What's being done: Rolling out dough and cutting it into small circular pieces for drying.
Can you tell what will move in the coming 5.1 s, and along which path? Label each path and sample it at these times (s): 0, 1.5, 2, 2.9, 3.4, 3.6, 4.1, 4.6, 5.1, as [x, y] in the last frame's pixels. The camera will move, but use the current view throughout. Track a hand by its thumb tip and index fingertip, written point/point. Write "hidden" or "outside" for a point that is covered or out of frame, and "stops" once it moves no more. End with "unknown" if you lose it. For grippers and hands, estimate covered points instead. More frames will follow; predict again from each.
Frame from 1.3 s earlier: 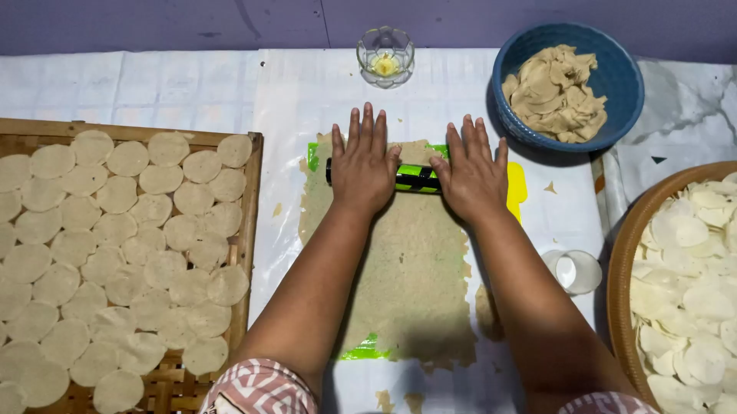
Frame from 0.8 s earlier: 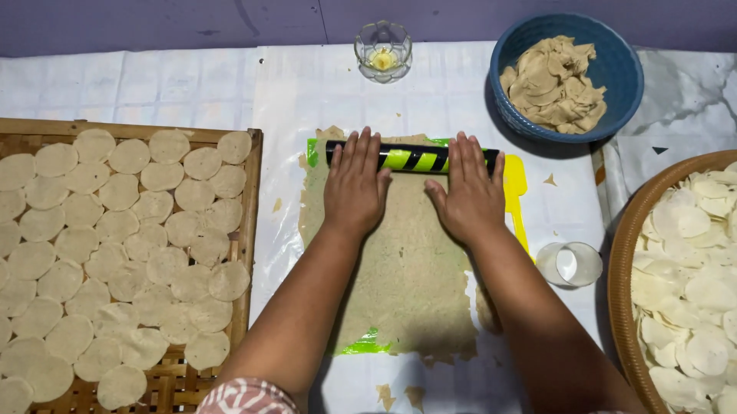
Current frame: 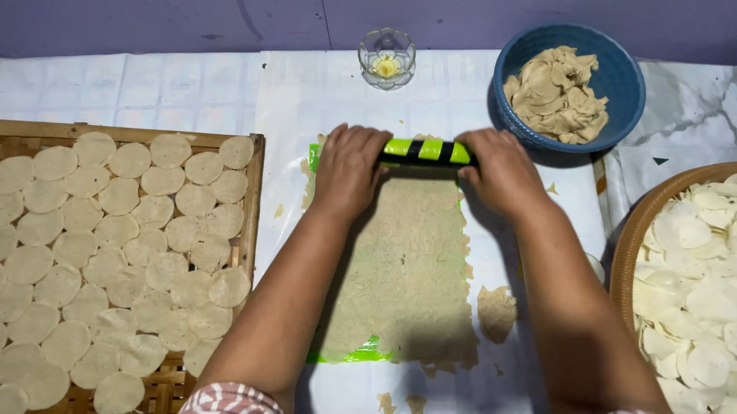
green and black striped rolling pin: [415, 152] [402, 190] [388, 136] [354, 186] [348, 148] [342, 163] [362, 222] [373, 273] [371, 268]
left hand: [387, 171]/[390, 136] [361, 208]/[353, 175] [343, 94]/[320, 74] [321, 188]/[305, 159] [308, 107]/[292, 84] [307, 135]/[294, 109] [323, 223]/[317, 209] [333, 253]/[311, 222] [331, 245]/[310, 214]
right hand: [463, 176]/[461, 141] [434, 198]/[438, 161] [408, 86]/[428, 82] [367, 192]/[383, 157] [358, 107]/[383, 89] [352, 142]/[378, 109] [402, 237]/[394, 204] [398, 243]/[413, 216] [395, 245]/[419, 211]

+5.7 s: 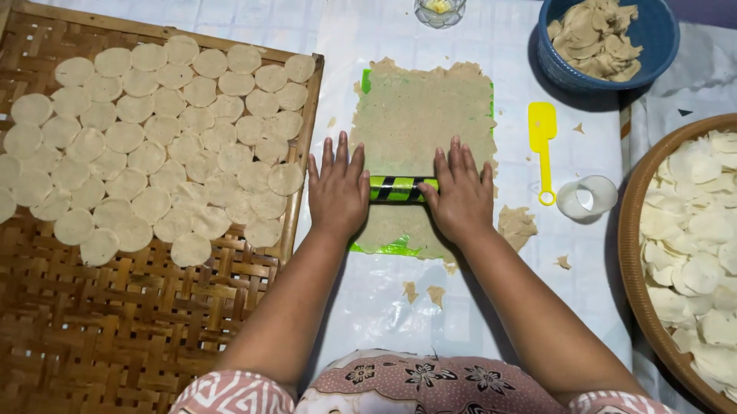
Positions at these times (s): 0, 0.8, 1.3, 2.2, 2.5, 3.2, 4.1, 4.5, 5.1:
green and black striped rolling pin: [398, 190] [406, 218] [408, 218] [407, 218] [408, 217] [406, 214] stops
yellow plastic spatula: [544, 149] [544, 149] [544, 149] [544, 149] [544, 149] [521, 99] [490, 62] [414, 58] [440, 41]
left hand: [367, 174]/[361, 147] [365, 228]/[357, 200] [368, 230]/[360, 203] [368, 229]/[362, 201] [370, 228]/[363, 200] [367, 228]/[360, 199] stops
right hand: [420, 184]/[439, 151] [507, 249]/[517, 238] [512, 249]/[522, 245] [519, 242]/[522, 239] [535, 184]/[554, 162] [525, 106]/[529, 107] [488, 60]/[486, 58] [413, 62]/[409, 59] [440, 44]/[440, 34]

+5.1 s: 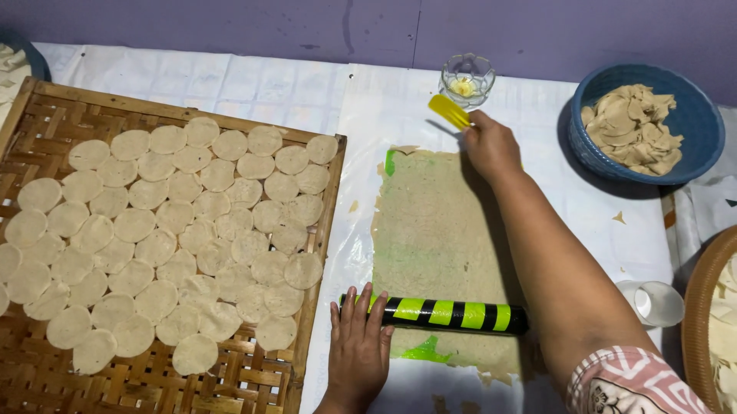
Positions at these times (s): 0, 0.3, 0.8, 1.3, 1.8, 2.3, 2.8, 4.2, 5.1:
green and black striped rolling pin: [435, 315] [435, 314] [435, 314] [433, 286] [438, 306] [434, 340] [431, 354] [430, 343] [429, 313]
yellow plastic spatula: [468, 127] [500, 134] [522, 180] [468, 335] [562, 334] [580, 350] stops
trimmed dough strip: [479, 134] [478, 134] [505, 192] [449, 362] [443, 347] hidden hidden hidden hidden
left hand: [389, 328]/[382, 294] [390, 328]/[382, 295] [393, 326]/[380, 291] [395, 316]/[375, 287] [392, 337]/[377, 303] [401, 332]/[398, 306] [392, 357]/[387, 316] [401, 356]/[384, 315] [394, 293]/[391, 256]
right hand: [469, 131]/[467, 120] [490, 145]/[502, 136] [512, 197]/[513, 188] [457, 362]/[466, 353] [563, 349]/[577, 327] [472, 317]/[480, 289] [464, 358]/[488, 318] [459, 360]/[476, 314] [454, 277]/[467, 246]

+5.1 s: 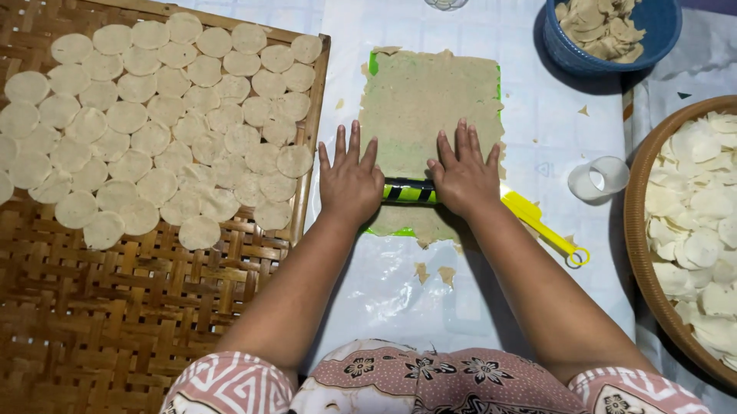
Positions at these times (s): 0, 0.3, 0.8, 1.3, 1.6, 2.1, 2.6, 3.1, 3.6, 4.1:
green and black striped rolling pin: [408, 192] [402, 213] [410, 212] [415, 255] [411, 270] [417, 229] [419, 185] [407, 221] [404, 193] [410, 201]
yellow plastic spatula: [539, 224] [539, 224] [539, 224] [539, 224] [539, 224] [539, 224] [539, 224] [539, 224] [551, 224] [565, 240]
left hand: [375, 168]/[374, 141] [375, 213]/[373, 183] [387, 207]/[380, 182] [372, 284]/[380, 249] [369, 282]/[370, 251] [388, 233]/[375, 203] [391, 147]/[377, 119] [378, 231]/[375, 198] [374, 235]/[361, 210] [365, 215]/[365, 187]
right hand: [430, 158]/[443, 136] [431, 201]/[448, 172] [435, 195]/[454, 170] [446, 270]/[458, 235] [450, 289]/[449, 256] [443, 243]/[461, 208] [443, 141]/[460, 115] [436, 233]/[449, 197] [549, 246]/[558, 224] [452, 201]/[462, 173]

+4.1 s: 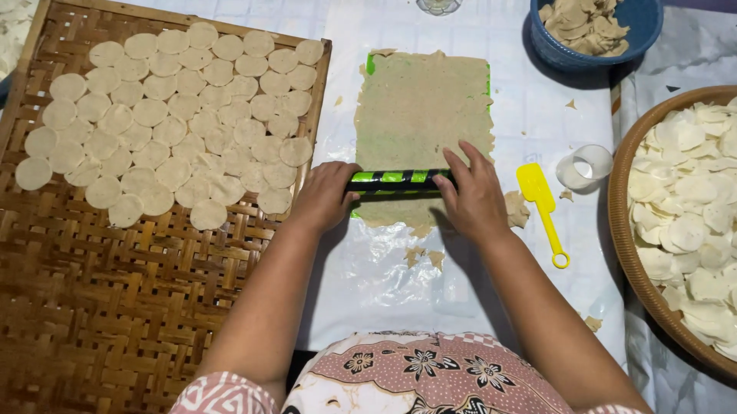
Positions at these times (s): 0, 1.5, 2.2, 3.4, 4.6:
green and black striped rolling pin: [398, 181] [396, 215] [400, 231] [399, 204] [391, 207]
small dough scrap: [382, 52] [382, 52] [382, 52] [383, 58] [366, 73]
left hand: [358, 196]/[358, 170] [355, 213]/[343, 184] [358, 250]/[348, 215] [364, 228]/[352, 202] [366, 228]/[353, 204]
right hand: [436, 178]/[446, 152] [405, 226]/[425, 189] [448, 253]/[447, 226] [392, 58]/[389, 57] [377, 69]/[377, 67]

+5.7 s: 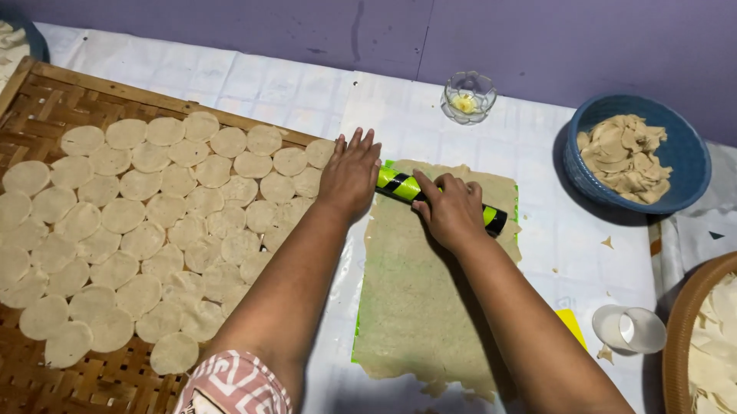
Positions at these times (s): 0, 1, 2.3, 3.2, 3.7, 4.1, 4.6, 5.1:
green and black striped rolling pin: [420, 193] [427, 190] [437, 175] [461, 344] [472, 337] [464, 354] [469, 399] [469, 410]
left hand: [380, 160]/[379, 148] [380, 147]/[369, 129] [419, 142]/[399, 125] [425, 319]/[419, 285] [436, 310]/[432, 274] [431, 336]/[416, 315] [438, 374]/[423, 328] outside/[433, 393]
right hand: [416, 204]/[417, 175] [410, 177]/[436, 155] [437, 167]/[456, 152] [500, 349]/[521, 311] [512, 310]/[526, 275] [506, 332]/[524, 302] [506, 369]/[510, 331] outside/[509, 388]

